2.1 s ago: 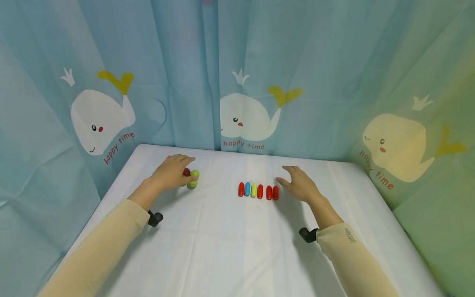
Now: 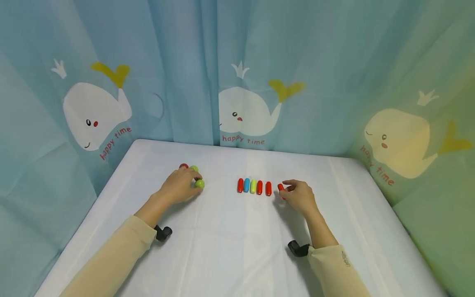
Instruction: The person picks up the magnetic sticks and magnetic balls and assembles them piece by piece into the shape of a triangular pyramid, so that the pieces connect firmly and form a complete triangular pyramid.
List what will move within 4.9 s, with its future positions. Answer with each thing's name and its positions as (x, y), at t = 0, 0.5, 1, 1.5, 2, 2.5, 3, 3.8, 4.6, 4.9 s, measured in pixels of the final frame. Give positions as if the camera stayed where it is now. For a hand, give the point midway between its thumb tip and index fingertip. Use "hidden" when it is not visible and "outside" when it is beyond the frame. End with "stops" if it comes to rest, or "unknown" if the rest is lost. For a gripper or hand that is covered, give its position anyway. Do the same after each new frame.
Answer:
green magnetic ball: (200, 184) (207, 185) (215, 190) (224, 194) (227, 198) (230, 203) stops
red magnetic stick: (281, 191) (273, 191) (257, 195) (247, 198) (245, 201) (243, 204) stops
left hand: (210, 184) (217, 186) (226, 191) (235, 195) (237, 200) (241, 205) stops
right hand: (291, 188) (281, 191) (265, 196) (253, 200) (251, 202) (250, 206) (251, 205) (277, 185) stops

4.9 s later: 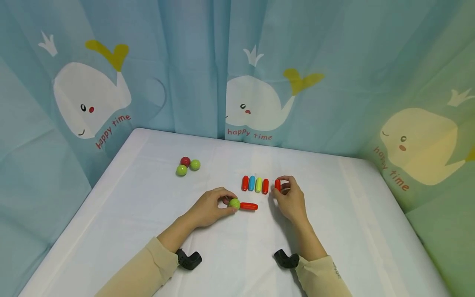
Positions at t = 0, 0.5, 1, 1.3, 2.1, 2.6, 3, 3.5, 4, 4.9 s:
red magnetic stick: (278, 186) (275, 184) (265, 183) (255, 188) (239, 195) (235, 197) (234, 196) (233, 196) stops
right hand: (286, 184) (282, 182) (272, 185) (262, 189) (248, 198) (245, 200) (245, 199) (251, 201) (249, 206) (246, 205)

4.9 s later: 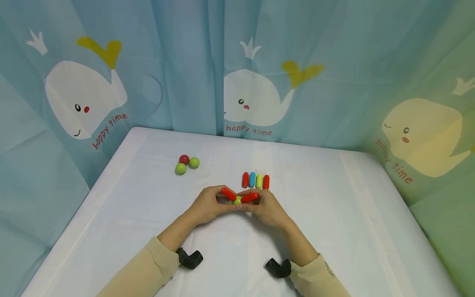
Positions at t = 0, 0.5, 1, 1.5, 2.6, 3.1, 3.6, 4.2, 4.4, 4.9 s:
green magnetic ball: (180, 168) (180, 168) (180, 168) (180, 168) (180, 169) (182, 172) (197, 178) (212, 190) (214, 192) (217, 194)
left hand: (246, 204) (245, 202) (244, 198) (232, 187) (196, 169) (196, 172) (209, 177) (223, 191) (225, 193) (228, 196)

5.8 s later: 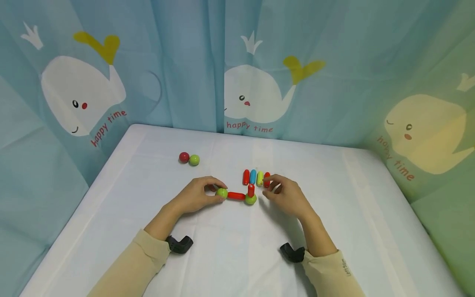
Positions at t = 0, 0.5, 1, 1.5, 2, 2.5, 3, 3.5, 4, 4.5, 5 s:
red magnetic stick: (266, 180) (266, 180) (267, 179) (272, 183) (273, 179) (269, 174) (264, 172) (245, 183) (237, 193) (233, 189) (231, 189)
right hand: (273, 189) (277, 177) (277, 178) (281, 179) (281, 175) (280, 169) (276, 170) (255, 183) (247, 193) (256, 189) (255, 195)

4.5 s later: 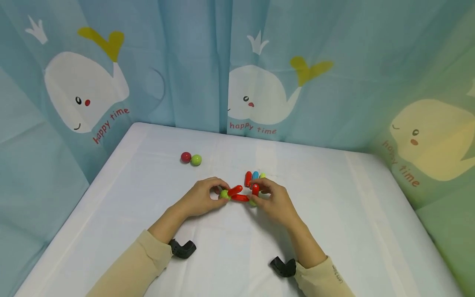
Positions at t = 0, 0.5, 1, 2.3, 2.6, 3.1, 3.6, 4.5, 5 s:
left hand: (238, 196) (241, 196) (239, 195) (239, 197) (240, 197) (240, 195) (232, 182) (200, 163) (196, 161)
right hand: (258, 191) (257, 197) (254, 199) stops

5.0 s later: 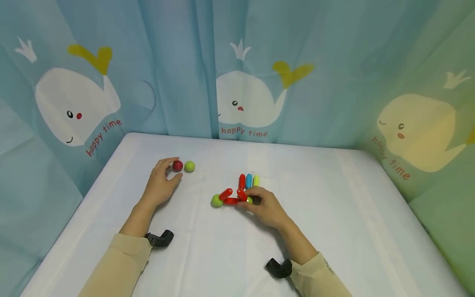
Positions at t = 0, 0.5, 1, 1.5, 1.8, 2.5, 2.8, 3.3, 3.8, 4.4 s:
red magnetic stick: (242, 195) (241, 194) (242, 194) (242, 194) (242, 195) (242, 194) (242, 195) (237, 193) (230, 194) (230, 197)
red magnetic stick: (231, 201) (231, 201) (231, 200) (231, 200) (231, 201) (233, 201) (234, 201) (229, 201) (233, 209) (238, 210)
green magnetic ball: (217, 200) (217, 200) (217, 200) (217, 200) (217, 200) (217, 197) (218, 197) (220, 209) (222, 220) (230, 224)
red magnetic stick: (226, 194) (226, 194) (225, 193) (226, 193) (226, 193) (224, 193) (224, 195) (221, 199) (219, 204) (223, 210)
dark red magnetic ball: (177, 166) (174, 170) (185, 170) (203, 174) (219, 178) (233, 187) (234, 188) (229, 184) (216, 188) (215, 196)
left hand: (189, 166) (188, 169) (197, 169) (215, 174) (231, 179) (245, 188) (247, 190) (242, 185) (229, 188) (227, 197)

